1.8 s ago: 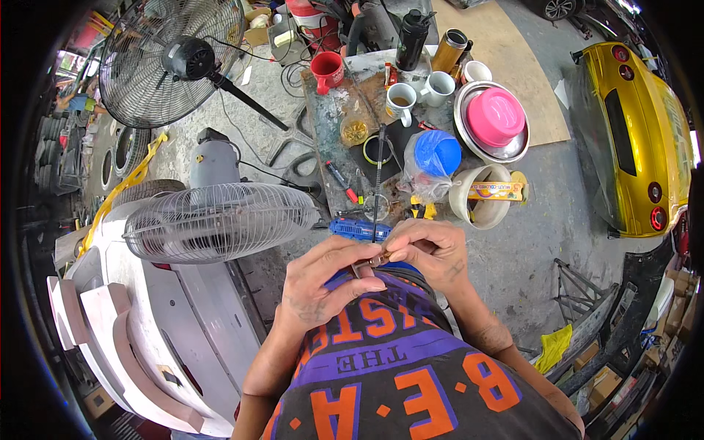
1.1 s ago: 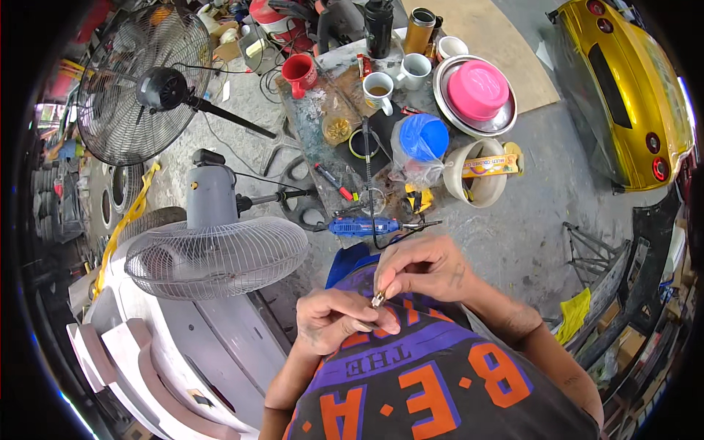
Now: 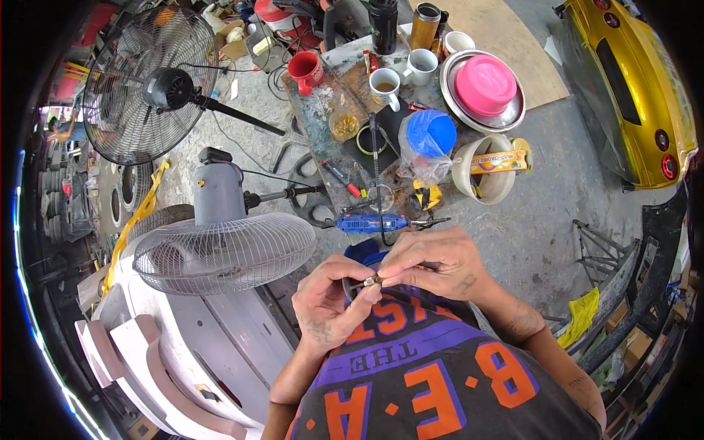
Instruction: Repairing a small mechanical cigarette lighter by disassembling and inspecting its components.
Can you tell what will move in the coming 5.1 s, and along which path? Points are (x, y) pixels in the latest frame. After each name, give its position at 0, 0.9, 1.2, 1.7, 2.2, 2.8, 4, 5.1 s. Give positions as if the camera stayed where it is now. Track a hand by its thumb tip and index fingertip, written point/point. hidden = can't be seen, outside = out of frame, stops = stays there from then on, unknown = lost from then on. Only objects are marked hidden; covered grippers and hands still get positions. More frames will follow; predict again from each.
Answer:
small cutting disc on metal mandrel with collet: (359, 285) (370, 305) (371, 305) (359, 290) (368, 283) (378, 294) (381, 287) (381, 276)
left hand: (374, 290)/(369, 273) (359, 314)/(370, 296) (358, 311)/(367, 297) (339, 291)/(361, 277) (378, 286)/(378, 282) (390, 298)/(390, 286) (402, 291)/(399, 276) (388, 290)/(384, 266)
right hand: (393, 279)/(386, 268) (402, 288)/(395, 281) (402, 293)/(396, 284) (388, 294)/(383, 281) (400, 290)/(393, 276) (411, 292)/(406, 281) (415, 283)/(411, 271) (402, 272)/(397, 263)

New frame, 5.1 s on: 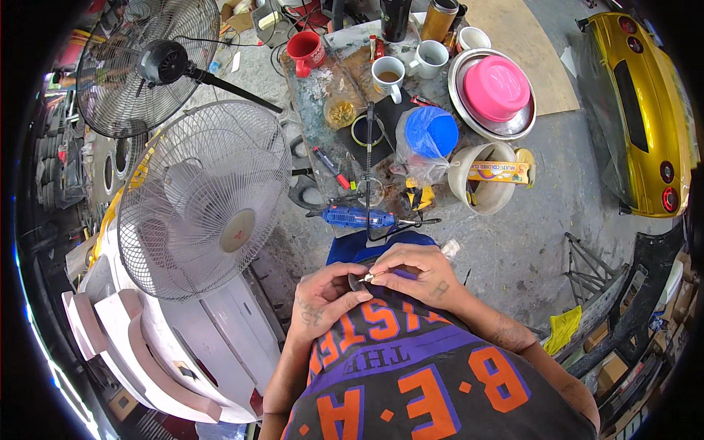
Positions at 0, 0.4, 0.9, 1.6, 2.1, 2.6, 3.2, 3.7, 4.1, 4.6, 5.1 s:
small cutting disc on metal mandrel with collet: (359, 282) (354, 274) (312, 285) (251, 258) (279, 318) (295, 369) (298, 382) (282, 372) stops
black flexible-shaft rotary handpiece: (371, 121) (371, 121) (372, 122) (353, 189) (311, 352) (329, 400) (330, 409) (311, 401) (302, 401) (303, 398) (304, 407)
left hand: (365, 297)/(363, 271) (361, 284)/(359, 266) (322, 292)/(317, 278) (258, 267)/(257, 252) (283, 325)/(289, 317) (297, 375)/(305, 369) (296, 391)/(305, 380) (279, 383)/(286, 370) (269, 379)/(279, 367) (269, 383)/(292, 368) (277, 389)/(286, 361)
right hand: (381, 281)/(377, 271) (383, 254)/(377, 245) (363, 116)/(381, 111) (355, 192)/(359, 171) (321, 338)/(315, 309) (325, 384)/(321, 362) (321, 393)/(318, 375) (303, 388)/(298, 367) (292, 387)/(286, 365) (291, 384)/(286, 362) (291, 394)/(292, 374)

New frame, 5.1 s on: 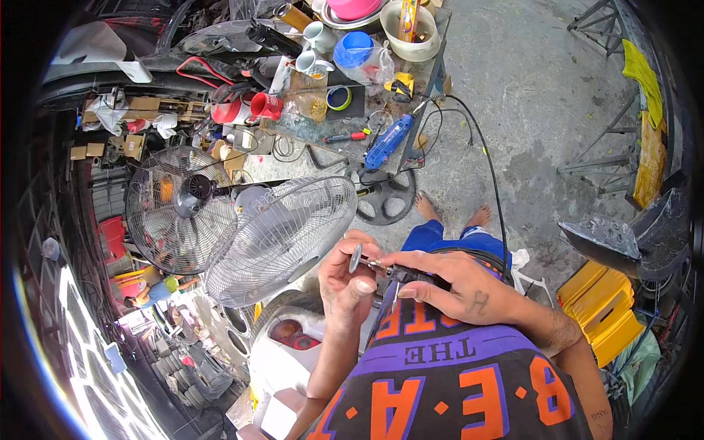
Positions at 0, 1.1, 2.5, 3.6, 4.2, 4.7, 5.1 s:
small cutting disc on metal mandrel with collet: (357, 258) (343, 263) (345, 274) (356, 279) (358, 298) (359, 300) (361, 309)
black flexible-shaft rotary handpiece: (411, 276) (398, 288) (401, 294) (409, 292) (406, 299) (408, 299) (406, 305)
left hand: (375, 287)/(371, 249) (351, 278)/(367, 263) (357, 290)/(369, 265) (375, 299)/(377, 276) (359, 325)/(362, 273) (366, 326)/(363, 278) (367, 320)/(365, 298)
right hand: (406, 292)/(385, 257) (390, 304)/(372, 266) (397, 309)/(376, 272) (390, 302)/(389, 288) (383, 307)/(381, 294) (384, 312)/(383, 300) (383, 318)/(384, 307)

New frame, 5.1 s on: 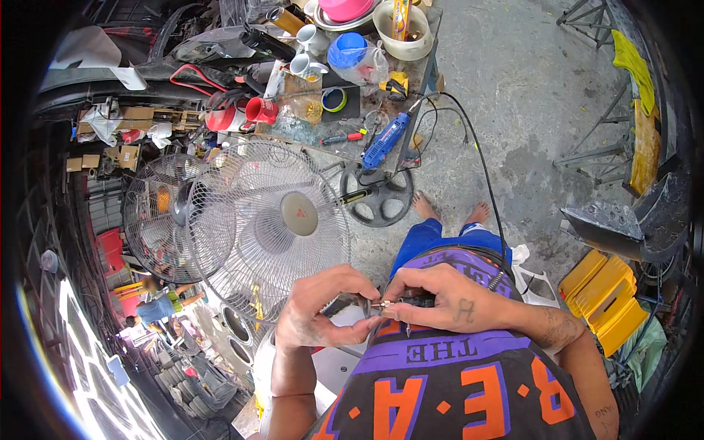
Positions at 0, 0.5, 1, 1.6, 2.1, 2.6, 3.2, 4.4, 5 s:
small cutting disc on metal mandrel with collet: (370, 307) (369, 303) (369, 309) (381, 297) (381, 294) (379, 297) (381, 295) (410, 293) (413, 293)
black flexible-shaft rotary handpiece: (416, 300) (416, 301) (415, 305) (424, 294) (425, 289) (425, 292) (426, 289) (447, 286) (447, 287)
left hand: (376, 318)/(373, 295) (380, 316)/(372, 293) (378, 318)/(376, 301) (382, 312)/(386, 289) (388, 305)/(385, 285) (384, 318)/(385, 284) (388, 310)/(389, 274) (409, 313)/(399, 286) (399, 305)/(397, 290)
right hand: (393, 314)/(393, 304) (395, 315)/(393, 301) (395, 318)/(396, 306) (401, 307)/(403, 297) (402, 306)/(405, 294) (402, 307)/(404, 296) (404, 304)/(404, 293) (428, 301)/(414, 288) (426, 301)/(422, 291)

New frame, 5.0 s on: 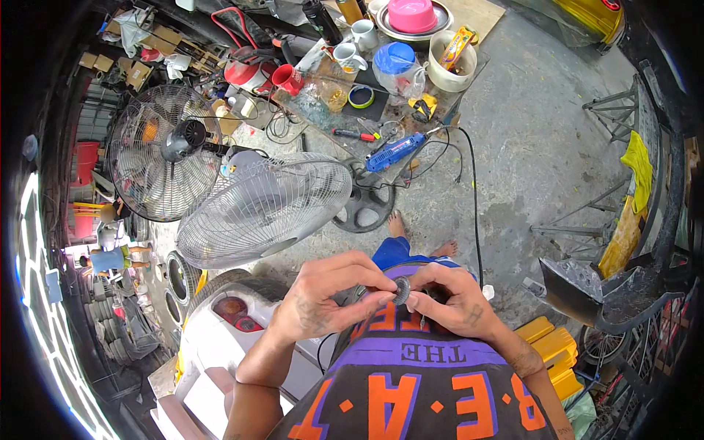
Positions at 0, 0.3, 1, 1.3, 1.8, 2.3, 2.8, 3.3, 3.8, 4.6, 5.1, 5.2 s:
small cutting disc on metal mandrel with collet: (400, 290) (394, 291) (400, 296) (404, 279) (391, 291) (414, 311) (453, 263) (471, 191) (480, 158) (477, 165) (464, 168) (462, 167)
black flexible-shaft rotary handpiece: (431, 294) (429, 295) (430, 299) (436, 283) (426, 293) (444, 303) (470, 264) (479, 198) (490, 167) (489, 168) (482, 174) (480, 173)
left hand: (385, 298)/(389, 283) (381, 298)/(385, 286) (376, 301)/(394, 288) (382, 285)/(390, 269) (379, 298)/(382, 287) (390, 315)/(405, 301) (399, 176)/(397, 172) (367, 131)/(364, 134) (354, 121)/(353, 125) (438, 147)/(439, 139) (441, 148)/(438, 132) (439, 150)/(437, 134)
right hand: (410, 302)/(406, 292) (405, 303)/(402, 293) (412, 296)/(405, 307) (415, 288)/(407, 281) (404, 298)/(398, 286) (424, 309)/(414, 314) (457, 269)/(448, 269) (473, 193)/(466, 198) (482, 161)/(474, 161) (477, 166)/(471, 167) (464, 173)/(461, 162) (462, 172)/(460, 160)

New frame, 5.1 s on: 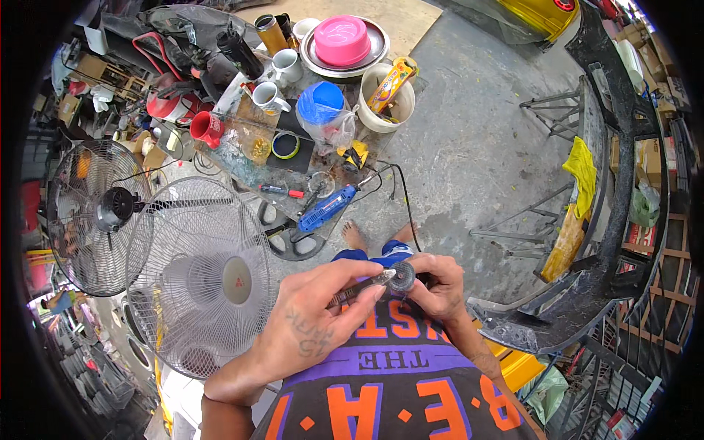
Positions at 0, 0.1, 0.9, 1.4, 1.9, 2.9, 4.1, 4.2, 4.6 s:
small cutting disc on metal mandrel with collet: (401, 276) (399, 276) (385, 282) (378, 285) (376, 286) (379, 283) (381, 290) (381, 289) (382, 263)
black flexible-shaft rotary handpiece: (419, 282) (418, 281) (410, 286) (405, 289) (404, 292) (408, 289) (411, 294) (411, 293) (411, 275)
small flat metal wrench: (363, 286) (365, 288) (358, 288) (348, 289) hidden hidden hidden hidden (354, 254)
left hand: (378, 293)/(375, 271) (376, 296)/(374, 274) (367, 295)/(369, 277) (363, 295)/(363, 282) (348, 303)/(366, 286) (353, 304)/(354, 290) (351, 317)/(353, 308) (350, 316)/(352, 308) (347, 275)/(360, 260)
right hand: (402, 281)/(398, 271) (399, 280)/(397, 269) (391, 286)/(387, 274) (385, 292)/(379, 277) (385, 293)/(375, 279) (387, 288)/(380, 277) (393, 293)/(379, 289) (393, 293)/(380, 289) (394, 275)/(384, 272)

